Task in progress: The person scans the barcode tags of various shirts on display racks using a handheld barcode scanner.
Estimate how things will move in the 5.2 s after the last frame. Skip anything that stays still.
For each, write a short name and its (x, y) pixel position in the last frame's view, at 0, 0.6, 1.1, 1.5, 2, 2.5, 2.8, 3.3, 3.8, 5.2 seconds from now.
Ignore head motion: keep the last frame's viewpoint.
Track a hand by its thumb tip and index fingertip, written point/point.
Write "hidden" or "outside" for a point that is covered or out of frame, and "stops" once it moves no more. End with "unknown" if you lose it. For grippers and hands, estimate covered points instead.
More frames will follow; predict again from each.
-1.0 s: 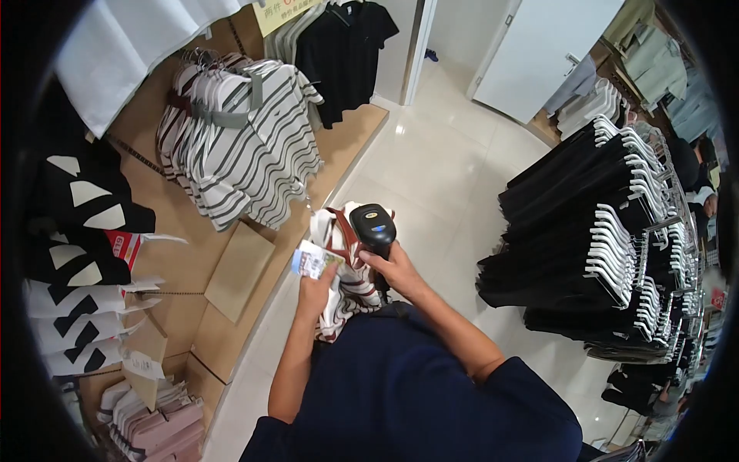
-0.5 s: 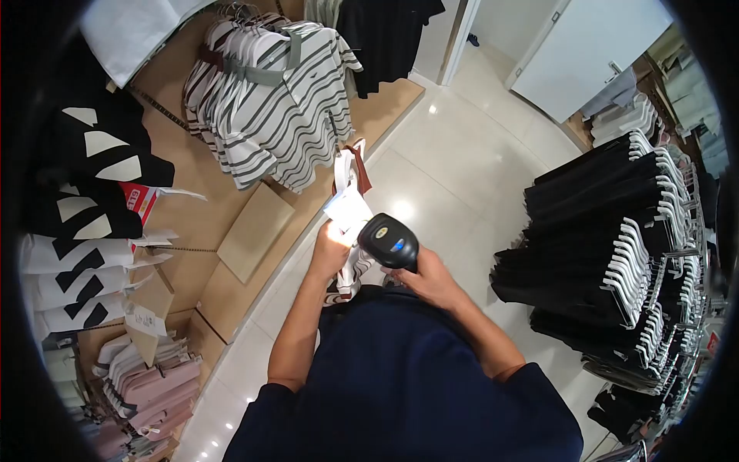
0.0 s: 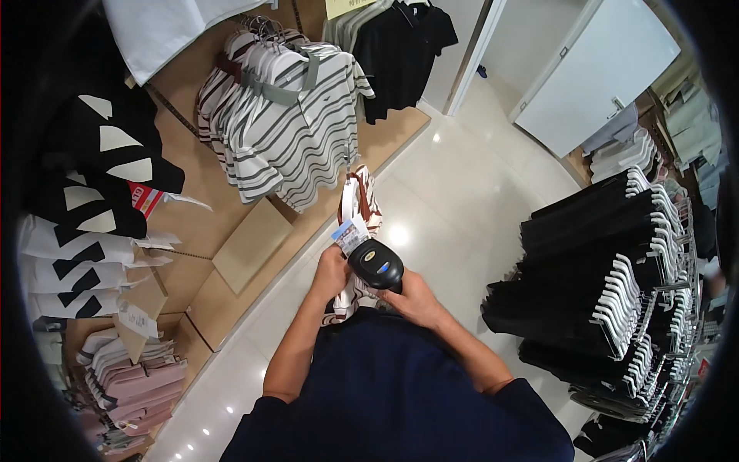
black handheld barcode scanner: (378, 267) (417, 225) (380, 200) (348, 182) (327, 160) (338, 153) (344, 163) (358, 182) (371, 221) (433, 190)
white polo shirt with red-brown stripes on a hanger: (358, 225) (257, 244) (188, 194) (204, 139) hidden hidden hidden hidden hidden hidden
white polo shirt with red-brown stripes on a hanger: hidden hidden hidden hidden hidden hidden hidden (217, 167) (247, 267) (283, 279)
left hand: (353, 254)/(364, 246) (206, 251)/(194, 230) (179, 177)/(178, 171) (200, 126)/(202, 114) (230, 76)/(232, 62) (220, 86)/(219, 78) (225, 78)/(224, 70) (224, 154)/(222, 146) (244, 292)/(235, 286) (203, 372)/(194, 357)
right hand: (375, 291)/(375, 270) (411, 241)/(415, 249) (370, 214)/(375, 220) (335, 194)/(340, 200) (315, 173)/(319, 179) (326, 164)/(330, 170) (331, 175)/(335, 180) (345, 193)/(351, 200) (368, 239)/(378, 244) (415, 203)/(409, 205)

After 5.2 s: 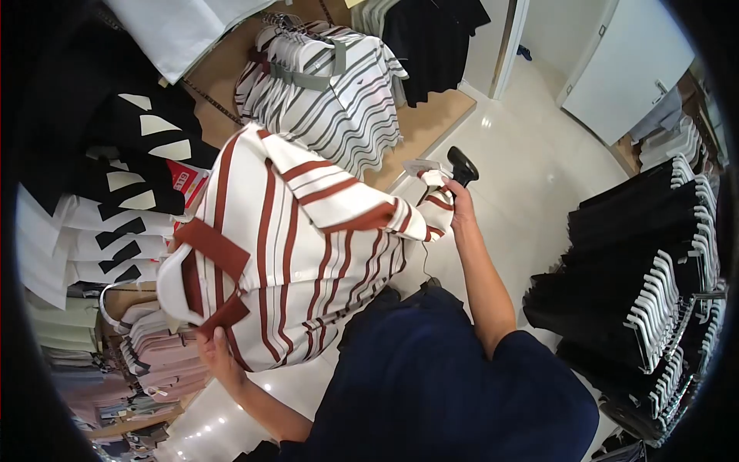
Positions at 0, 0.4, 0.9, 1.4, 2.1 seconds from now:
black handheld barcode scanner: (462, 167) (377, 213) (350, 294) (358, 270) (378, 177)
white polo shirt with red-brown stripes on a hanger: (303, 248) (329, 276) (323, 229) (314, 225) (266, 223)
left hand: (219, 329)/(213, 315) (306, 285)/(312, 270) (324, 271)/(322, 264) (332, 262)/(317, 256) (235, 207)/(229, 207)
right hand: (443, 181)/(438, 183) (365, 256)/(356, 227) (362, 317)/(345, 289) (367, 297)/(364, 280) (372, 194)/(381, 197)

